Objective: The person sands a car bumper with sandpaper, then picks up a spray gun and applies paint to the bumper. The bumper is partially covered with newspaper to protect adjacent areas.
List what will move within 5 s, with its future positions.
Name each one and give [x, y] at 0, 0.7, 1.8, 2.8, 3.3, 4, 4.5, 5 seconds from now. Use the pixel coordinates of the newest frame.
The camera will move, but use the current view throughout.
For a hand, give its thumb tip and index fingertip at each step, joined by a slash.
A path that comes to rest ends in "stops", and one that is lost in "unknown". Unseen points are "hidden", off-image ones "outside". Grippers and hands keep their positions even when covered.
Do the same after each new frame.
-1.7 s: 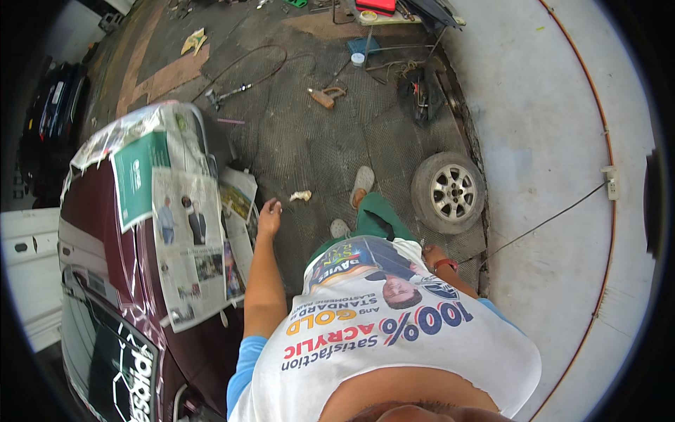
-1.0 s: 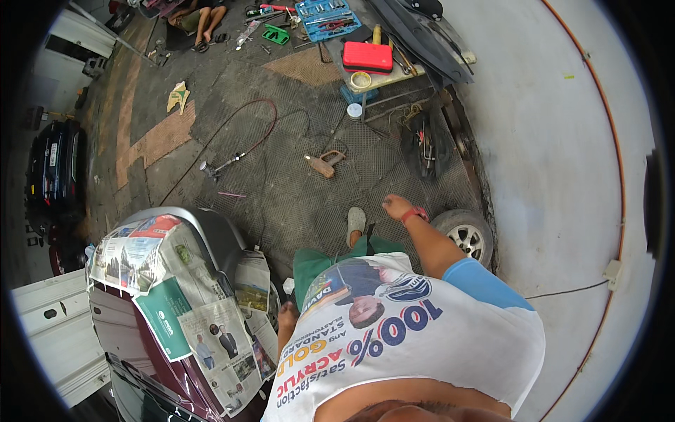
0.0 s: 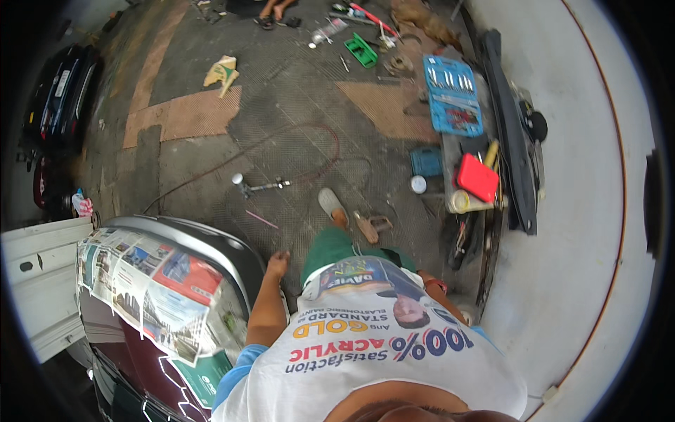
silver paint spray gun: [245, 188] [245, 188] [245, 188] [245, 188] [245, 188] [242, 177] [233, 199] [188, 203]
red air hose: [329, 131] [329, 131] [329, 131] [329, 131] [329, 131] [331, 132] [312, 129] [274, 131]
left hand: [288, 253]/[285, 252] [282, 221]/[280, 224] [321, 148]/[322, 155] [280, 51]/[291, 51] [303, 99]/[313, 108] [310, 94]/[319, 101] [315, 108]/[318, 111] [265, 130]/[268, 139]
right hand: [417, 276]/[416, 274] [402, 162]/[405, 162] [292, 40]/[294, 41] [220, 126]/[221, 127] [258, 178]/[259, 173] [255, 178]/[256, 177] [254, 196]/[236, 214] [190, 201]/[209, 217]

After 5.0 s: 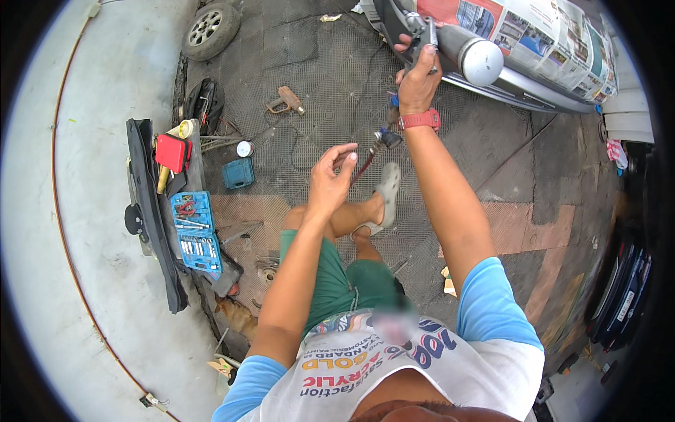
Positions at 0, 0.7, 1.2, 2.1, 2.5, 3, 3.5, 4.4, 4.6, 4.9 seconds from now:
silver paint spray gun: [435, 44] [485, 57] [351, 49] [379, 45] [380, 13] outside [383, 14] [385, 10] [412, 37] [444, 72]
red air hose: [364, 169] [404, 192] [340, 203] [330, 179] [312, 111] [309, 75] [296, 82] [301, 88] [312, 101] [320, 113]
left hand: [354, 155]/[354, 147] [350, 163]/[353, 161] [343, 111]/[352, 115] [358, 97]/[365, 102] [352, 54]/[359, 60] [331, 17]/[338, 26] [267, 131]/[265, 140] [251, 174]/[253, 176] [244, 177]/[248, 180] [240, 187]/[246, 193]
right hand: [431, 45]/[408, 38] [480, 60]/[461, 62] [349, 53]/[338, 69] [376, 47]/[363, 59] [375, 13]/[368, 23] outside [381, 13]/[377, 20] [387, 9]/[379, 16] [415, 37]/[406, 42] [446, 69]/[442, 75]

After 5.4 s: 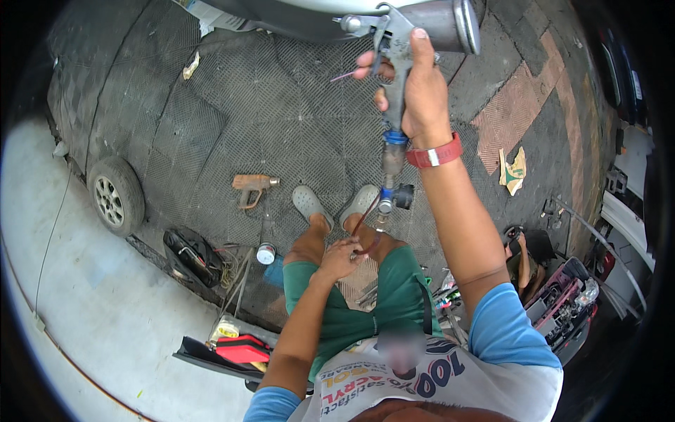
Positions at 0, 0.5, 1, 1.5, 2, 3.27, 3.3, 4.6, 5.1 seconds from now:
silver paint spray gun: [403, 36] [469, 96] [287, 52] [396, 96] [401, 100] [353, 74] [343, 72] [356, 94] [276, 73]
red air hose: [356, 236] [338, 181] [291, 190] [313, 192] [306, 186] [307, 190] [306, 191] [326, 201] [309, 214]
left hand: [365, 259]/[359, 245] [321, 188]/[318, 175] [280, 118]/[274, 105] [294, 111]/[288, 97] [294, 112]/[287, 98] [295, 110]/[290, 98] [295, 108]/[291, 96] [325, 175]/[321, 180] [304, 165]/[303, 164]
right hand: [429, 33]/[381, 38] [473, 103]/[455, 80] [271, 70]/[274, 44] [392, 104]/[379, 82] [402, 106]/[389, 88] [354, 79]/[339, 73] [344, 78]/[329, 72] [341, 92]/[352, 82] [267, 85]/[272, 79]

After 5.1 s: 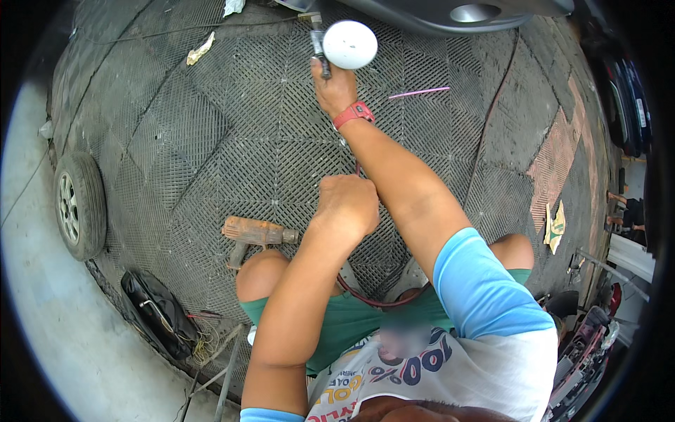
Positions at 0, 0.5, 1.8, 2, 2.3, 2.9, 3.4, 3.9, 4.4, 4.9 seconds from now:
silver paint spray gun: [331, 49] [455, 103] [498, 107] [480, 76] outside [539, 107] [523, 48] [577, 97] [603, 97] [550, 88]
red air hose: [364, 299] [362, 215] [344, 217] [342, 216] [332, 215] [357, 228] [384, 242] [436, 259] [428, 234] [415, 241]
left hand: [362, 209]/[357, 207] [369, 185]/[361, 184] [335, 146]/[339, 139] [333, 141]/[337, 135] [326, 133]/[324, 124] [330, 130]/[328, 123] [335, 130]/[336, 122] [359, 132]/[358, 119] [376, 129]/[373, 117] [378, 132]/[373, 120]
right hand: [313, 62]/[318, 61] [433, 100]/[448, 89] [491, 101]/[467, 90] [469, 72]/[445, 63] outside [536, 101]/[510, 82] [540, 62]/[490, 36] [600, 120]/[549, 75] [615, 102]/[587, 79] [562, 94]/[529, 74]

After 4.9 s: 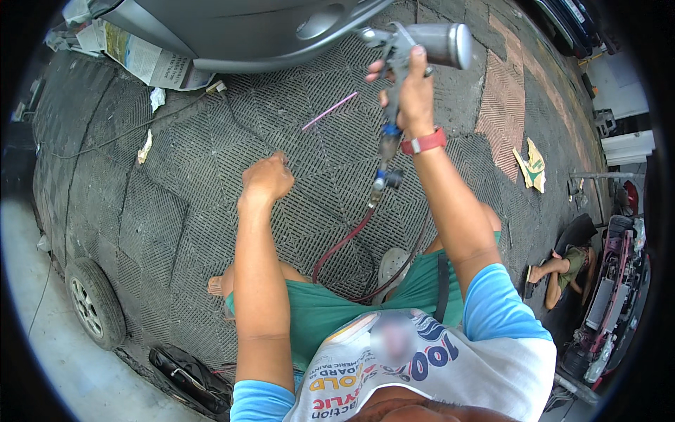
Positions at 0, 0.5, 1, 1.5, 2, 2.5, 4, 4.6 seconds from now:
silver paint spray gun: [408, 47] [356, 61] [370, 44] [410, 37] [399, 60] [340, 68] hidden hidden
red air hose: [329, 253] [301, 250] [292, 247] [322, 241] [314, 247] [289, 262] hidden hidden
left hand: [283, 171]/[281, 161] [286, 171]/[283, 161] [286, 174]/[283, 163] [284, 175]/[282, 165] [285, 178]/[284, 166] [285, 187]/[281, 177] [61, 306]/[74, 290] [36, 311]/[40, 314]
right hand: [420, 45]/[385, 48] [351, 62]/[330, 65] [373, 44]/[343, 51] [403, 33]/[389, 46] [390, 59]/[378, 69] [344, 72]/[325, 82] unknown

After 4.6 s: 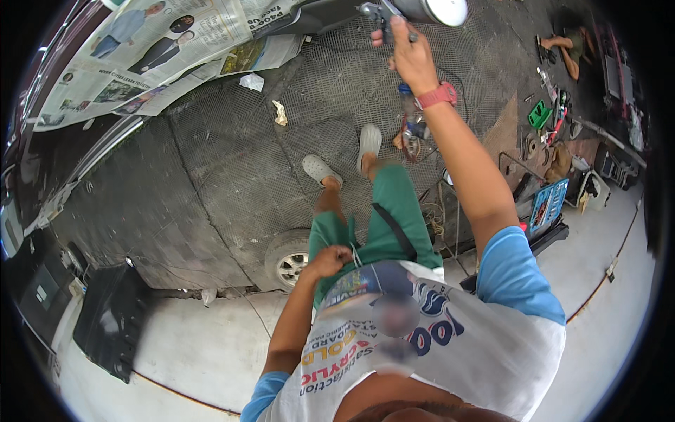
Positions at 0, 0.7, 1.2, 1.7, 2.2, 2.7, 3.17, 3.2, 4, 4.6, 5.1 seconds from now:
silver paint spray gun: [399, 15] [367, 35] [386, 26] [433, 32] [326, 73] [318, 76] [301, 72] [295, 74] [357, 58] [352, 65] [335, 66]
red air hose: [411, 154] [370, 130] [369, 130] [369, 129] [330, 152] [321, 154] [321, 156] [321, 158] [339, 147] [337, 152] [327, 149]
left hand: [349, 262]/[351, 261] [300, 190]/[289, 185] [292, 135]/[282, 133] [297, 123]/[286, 119] [297, 116]/[286, 113] [290, 122]/[278, 118] stops
right hand: [393, 17]/[378, 21] [367, 43]/[351, 41] [398, 27]/[373, 23] [433, 31]/[416, 23] [323, 83]/[309, 75] [317, 84]/[302, 77] [303, 72]/[287, 72] [300, 73]/[284, 73] [375, 35]/[350, 31] [355, 66]/[338, 61] [344, 68]/[321, 62]

